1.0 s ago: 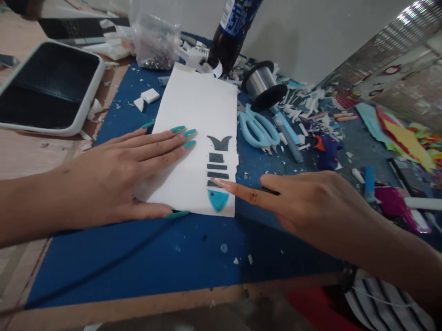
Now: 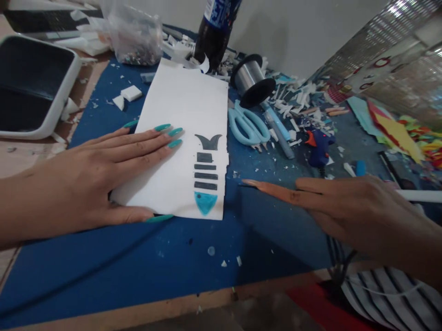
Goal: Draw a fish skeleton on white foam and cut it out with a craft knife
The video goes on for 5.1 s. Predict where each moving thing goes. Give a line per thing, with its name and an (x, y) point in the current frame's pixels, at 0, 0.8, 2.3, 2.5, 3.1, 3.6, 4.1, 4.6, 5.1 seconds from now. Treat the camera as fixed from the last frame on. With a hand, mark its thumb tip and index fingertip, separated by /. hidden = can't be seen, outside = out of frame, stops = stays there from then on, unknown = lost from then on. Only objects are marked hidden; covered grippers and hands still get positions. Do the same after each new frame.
green craft knife: (247, 185) (208, 178) (205, 183) (204, 181) (231, 185) (240, 185) hidden hidden hidden
white foam sheet with fish skeleton drawing: (181, 142) (181, 142) (181, 142) (181, 142) (181, 142) (172, 128) (172, 125) (174, 123) (175, 121)
foam piece with blue fish head: (205, 203) (205, 203) (205, 203) (205, 203) (205, 203) (205, 189) (206, 188) (212, 180) (212, 179)
left hand: (149, 209)/(174, 148) (151, 210)/(177, 146) (152, 212)/(172, 142) (150, 213)/(171, 142) (145, 207)/(164, 142) (156, 219)/(167, 134) (151, 203)/(170, 138) (163, 201)/(175, 139) (163, 200)/(174, 141)
right hand: (306, 192)/(256, 181) (261, 177)/(209, 175) (256, 186)/(208, 182) (254, 186)/(204, 182) (289, 191)/(235, 184) (272, 205)/(234, 170) (209, 279)/(205, 198) (216, 260)/(211, 185) (213, 260)/(210, 186)

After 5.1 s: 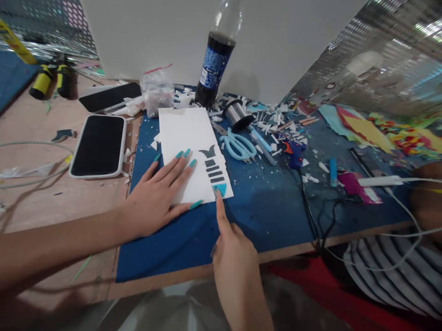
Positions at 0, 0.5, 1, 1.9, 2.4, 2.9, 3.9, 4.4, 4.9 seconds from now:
green craft knife: hidden hidden hidden (257, 206) (248, 167) (284, 159) (225, 146) (225, 152) (231, 143)
white foam sheet with fish skeleton drawing: (192, 154) (192, 154) (192, 154) (192, 154) (196, 149) (195, 149) (195, 140) stops
foam piece with blue fish head: (221, 189) (221, 189) (221, 189) (221, 189) (226, 185) (248, 179) (207, 165) (210, 177) (205, 169)
left hand: (195, 205)/(193, 167) (195, 204)/(193, 168) (197, 205)/(193, 167) (195, 209)/(194, 165) (192, 205)/(197, 167) (190, 194)/(194, 165) (220, 182)/(210, 147) (215, 194)/(213, 154) (206, 174)/(213, 151)
right hand: (229, 242)/(220, 194) (228, 242)/(216, 195) (228, 246)/(216, 195) (256, 229)/(265, 197) (239, 175)/(232, 171) (264, 166)/(259, 158) (214, 162)/(212, 155) (214, 170)/(214, 168) (222, 155)/(217, 152)

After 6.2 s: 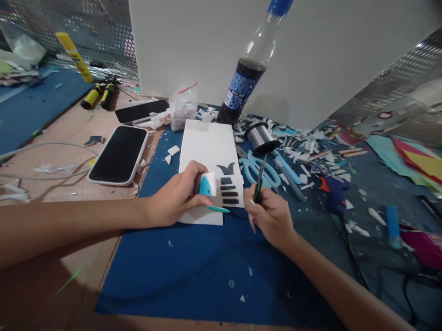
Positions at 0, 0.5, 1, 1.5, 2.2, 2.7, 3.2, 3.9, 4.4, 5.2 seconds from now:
green craft knife: (259, 186) (231, 209) (229, 206) (230, 206) (230, 206) (230, 206) (230, 209) (231, 213) stops
foam piece with blue fish head: (207, 186) (208, 191) (209, 191) (208, 191) (209, 190) (209, 191) (209, 195) (210, 199) stops
left hand: (219, 202)/(208, 181) (218, 215)/(206, 190) (220, 214)/(206, 191) (221, 213)/(206, 191) (221, 212)/(207, 191) (220, 211)/(207, 191) (220, 215)/(208, 193) (221, 216)/(215, 195) (216, 218)/(212, 197) (212, 218)/(220, 199)
right hand: (243, 197)/(252, 210) (234, 205)/(227, 209) (232, 205)/(227, 210) (232, 205)/(227, 210) (233, 203)/(230, 211) (233, 205)/(229, 211) (235, 206)/(230, 212) stops

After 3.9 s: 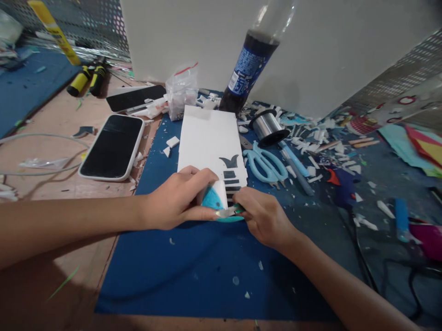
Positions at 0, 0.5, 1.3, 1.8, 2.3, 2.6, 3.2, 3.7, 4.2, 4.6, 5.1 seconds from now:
foam piece with blue fish head: (215, 197) (214, 198) (217, 199) (218, 199) (218, 203) stops
left hand: (227, 217)/(219, 192) (222, 220)/(216, 194) (217, 217)/(225, 196) (216, 215)/(224, 194) (222, 221)/(220, 198) (220, 224)/(218, 198) (220, 220)/(221, 197) (221, 216)/(221, 197) (223, 218)/(221, 199) (221, 218)/(220, 199) (216, 222)/(215, 200)

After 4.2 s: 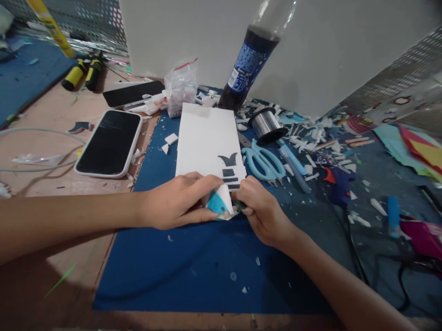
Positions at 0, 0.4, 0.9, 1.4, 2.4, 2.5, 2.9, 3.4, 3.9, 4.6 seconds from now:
foam piece with blue fish head: (219, 201) (219, 202) (216, 202) (218, 201) (220, 204) (220, 205) (220, 206) (220, 209) (219, 213) (221, 199)
left hand: (221, 215)/(219, 196) (220, 215)/(219, 196) (215, 219)/(214, 197) (219, 214)/(220, 195) (220, 214)/(218, 199) (220, 213)/(218, 198) (221, 216)/(218, 200) (220, 218)/(219, 202) (219, 217)/(219, 205) (222, 214)/(223, 182)
right hand: (242, 205)/(233, 207) (238, 201)/(235, 208) (242, 199)/(240, 208) (241, 199)/(238, 207) (239, 199)/(235, 208) (239, 200)/(234, 208) (239, 199)/(234, 208) (241, 200)/(235, 210) (239, 201)/(234, 212) (236, 197)/(226, 197)

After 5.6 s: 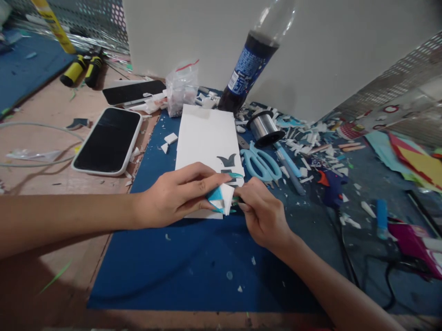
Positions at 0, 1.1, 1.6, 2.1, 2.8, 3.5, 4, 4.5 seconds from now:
foam piece with blue fish head: (221, 198) (222, 198) (221, 198) (221, 201) (222, 206) (222, 204) (222, 207) (222, 210)
left hand: (212, 197)/(238, 180) (212, 201)/(230, 185) (211, 200)/(232, 182) (208, 198)/(232, 185) (210, 200)/(228, 191) (211, 200)/(230, 190) (210, 198)/(233, 191) (211, 201)/(236, 193)

